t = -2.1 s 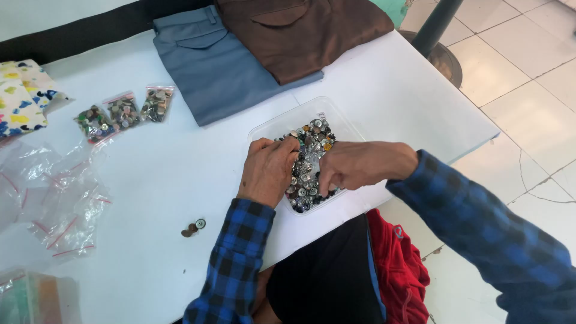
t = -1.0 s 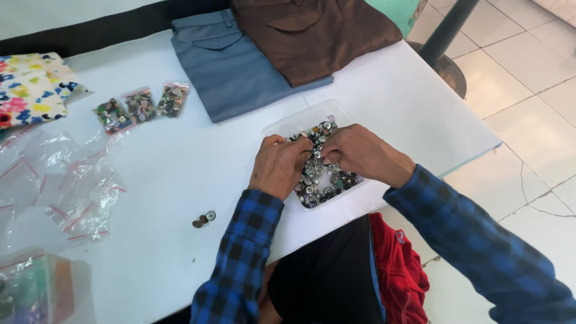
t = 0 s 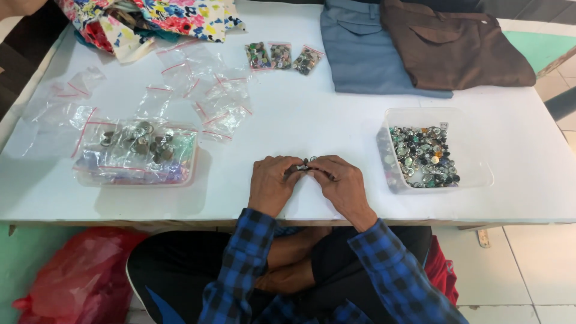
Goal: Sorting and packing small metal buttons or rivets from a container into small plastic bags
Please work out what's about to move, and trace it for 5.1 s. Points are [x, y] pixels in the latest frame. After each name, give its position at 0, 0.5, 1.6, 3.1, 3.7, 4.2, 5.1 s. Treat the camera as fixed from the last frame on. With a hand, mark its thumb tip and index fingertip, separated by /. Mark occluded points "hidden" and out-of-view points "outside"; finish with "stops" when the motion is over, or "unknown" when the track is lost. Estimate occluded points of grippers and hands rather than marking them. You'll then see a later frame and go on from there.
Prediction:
left hand: [300, 173]/[303, 163] [299, 174]/[295, 150] [298, 173]/[303, 154] [416, 157]/[426, 149] [410, 151]/[429, 141] [400, 154]/[424, 134] [416, 155]/[423, 154]
right hand: [313, 169]/[308, 163] [314, 174]/[316, 149] [318, 174]/[312, 153] [440, 160]/[430, 159] [441, 156]/[438, 160] [418, 162]/[418, 166] [430, 172]/[426, 171]

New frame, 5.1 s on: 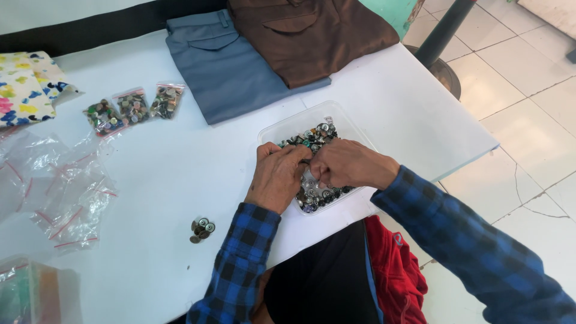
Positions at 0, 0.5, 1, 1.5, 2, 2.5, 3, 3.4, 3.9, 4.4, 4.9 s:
left hand: [306, 166]/[311, 163] [305, 168]/[309, 160] [304, 168]/[306, 163] [302, 169]/[305, 164] [303, 168]/[304, 163] [303, 167]/[305, 163] [303, 168]/[306, 162] [302, 168]/[308, 161] [224, 238]/[221, 243] [194, 253]/[187, 246] [198, 256]/[179, 233]
right hand: [323, 181]/[321, 180] [323, 154]/[315, 162] [354, 146]/[333, 156] [339, 153]/[335, 155] [323, 171]/[331, 173] [331, 158]/[337, 162] [334, 156]/[318, 157] [327, 154]/[311, 150] [240, 226]/[230, 222] [209, 250]/[196, 248] [214, 254]/[193, 223]

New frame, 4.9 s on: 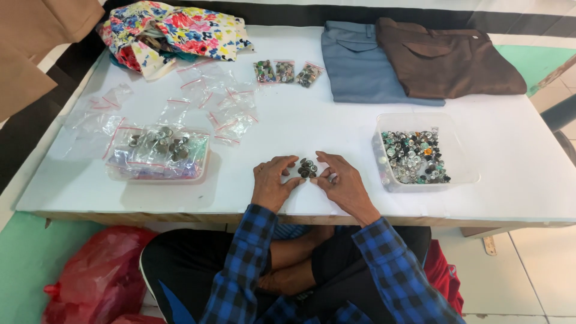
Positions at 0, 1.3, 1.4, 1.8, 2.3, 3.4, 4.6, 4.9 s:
small clear zip bag: hidden hidden hidden hidden [222, 98] [231, 100] [280, 100] [291, 107]
left hand: [302, 182]/[297, 160] [258, 146]/[249, 132] [258, 144]/[247, 133] [257, 143]/[245, 133] [259, 144]/[249, 138] [259, 142]/[247, 134] [264, 107]/[261, 98] [281, 116]/[277, 112]
right hand: [320, 180]/[317, 153] [251, 124]/[237, 111] [246, 122]/[236, 116] [234, 118]/[227, 109] [222, 115]/[209, 93] [250, 103]/[239, 100] [299, 89]/[295, 87] [309, 92]/[302, 89]

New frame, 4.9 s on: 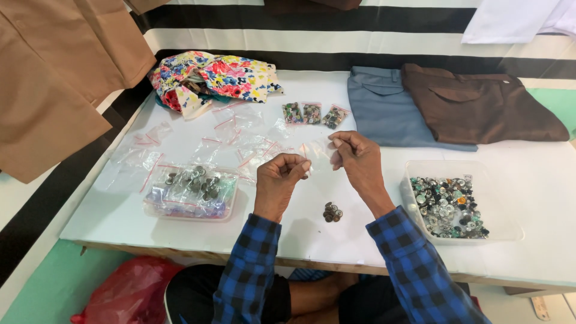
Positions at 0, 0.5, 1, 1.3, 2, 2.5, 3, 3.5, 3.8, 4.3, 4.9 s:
small clear zip bag: [320, 155] [318, 166] [306, 171] [314, 183] [330, 199] [319, 208] [306, 206] [307, 207] [307, 208] [309, 207] [311, 204]
left hand: [310, 164]/[306, 159] [319, 174]/[313, 177] [301, 176]/[298, 180] [304, 183]/[304, 182] [322, 206]/[328, 201] [311, 209]/[310, 208] [304, 207]/[302, 197] [306, 208]/[303, 202] [305, 210]/[301, 204] [308, 208]/[305, 201] [308, 210]/[306, 201]
right hand: [337, 141]/[331, 139] [325, 168]/[319, 147] [329, 182]/[309, 174] [326, 194]/[320, 189] [342, 201]/[339, 201] [331, 203]/[330, 203] [342, 220]/[339, 208] [349, 217]/[344, 211] [348, 217]/[345, 211] [349, 210]/[347, 205] [329, 192]/[322, 184]

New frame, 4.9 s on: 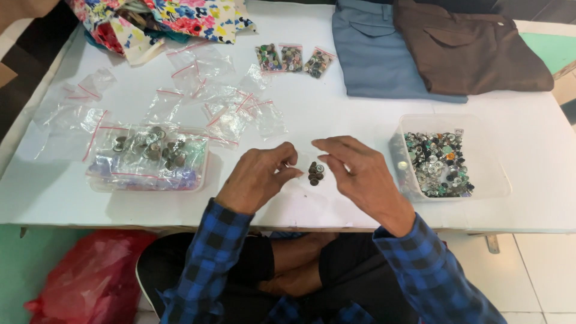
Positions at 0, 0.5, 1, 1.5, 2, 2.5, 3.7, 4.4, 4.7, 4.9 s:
small clear zip bag: [299, 167] [287, 169] [288, 168] [287, 168] [280, 169] [278, 170] [285, 168] [283, 168] [280, 167] [289, 167]
small bunch of dark metal buttons: [316, 173] [316, 173] [316, 173] [316, 173] [316, 173] [307, 176] [301, 172] [303, 174] [280, 174] [288, 172]
left hand: [295, 173]/[293, 163] [285, 174]/[279, 165] [286, 173]/[281, 166] [285, 173]/[280, 164] [277, 173]/[271, 165] [276, 175]/[270, 167] [280, 175]/[274, 167] [277, 173]/[273, 166] [278, 173]/[274, 164] [283, 172]/[278, 163]
right hand: [322, 153]/[313, 144] [334, 167]/[325, 161] [325, 167]/[320, 161] [326, 160]/[324, 152] [316, 167]/[312, 155] [310, 184]/[305, 181] [311, 172]/[304, 170] [309, 178]/[301, 170] [310, 165]/[304, 152] [294, 161]/[283, 146]

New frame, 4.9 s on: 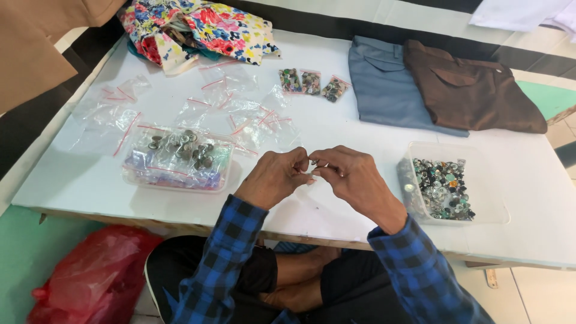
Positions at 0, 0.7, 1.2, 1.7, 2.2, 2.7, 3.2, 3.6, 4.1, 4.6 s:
small clear zip bag: [311, 176] [313, 173] [317, 173] [315, 171] [320, 163] [313, 158] [313, 159] [314, 147] [316, 140] [319, 139]
small bunch of dark metal buttons: [311, 180] [313, 175] [315, 176] [314, 175] [321, 163] [313, 161] [313, 167] [319, 153] [323, 142] [320, 142]
left hand: [305, 180]/[302, 171] [309, 179]/[303, 173] [311, 179]/[304, 174] [312, 177]/[305, 172] [323, 165]/[311, 159] [320, 147]/[312, 143] [313, 141]/[307, 139] [304, 131]/[298, 130] [301, 138]/[297, 135] [301, 144]/[298, 140]
right hand: [319, 169]/[310, 155] [344, 179]/[341, 169] [340, 182]/[333, 177] [320, 162]/[314, 154] [325, 173]/[328, 139] [322, 149]/[314, 144] [318, 151]/[319, 137] [320, 151]/[320, 137] [318, 152]/[322, 143] [327, 145]/[330, 139]

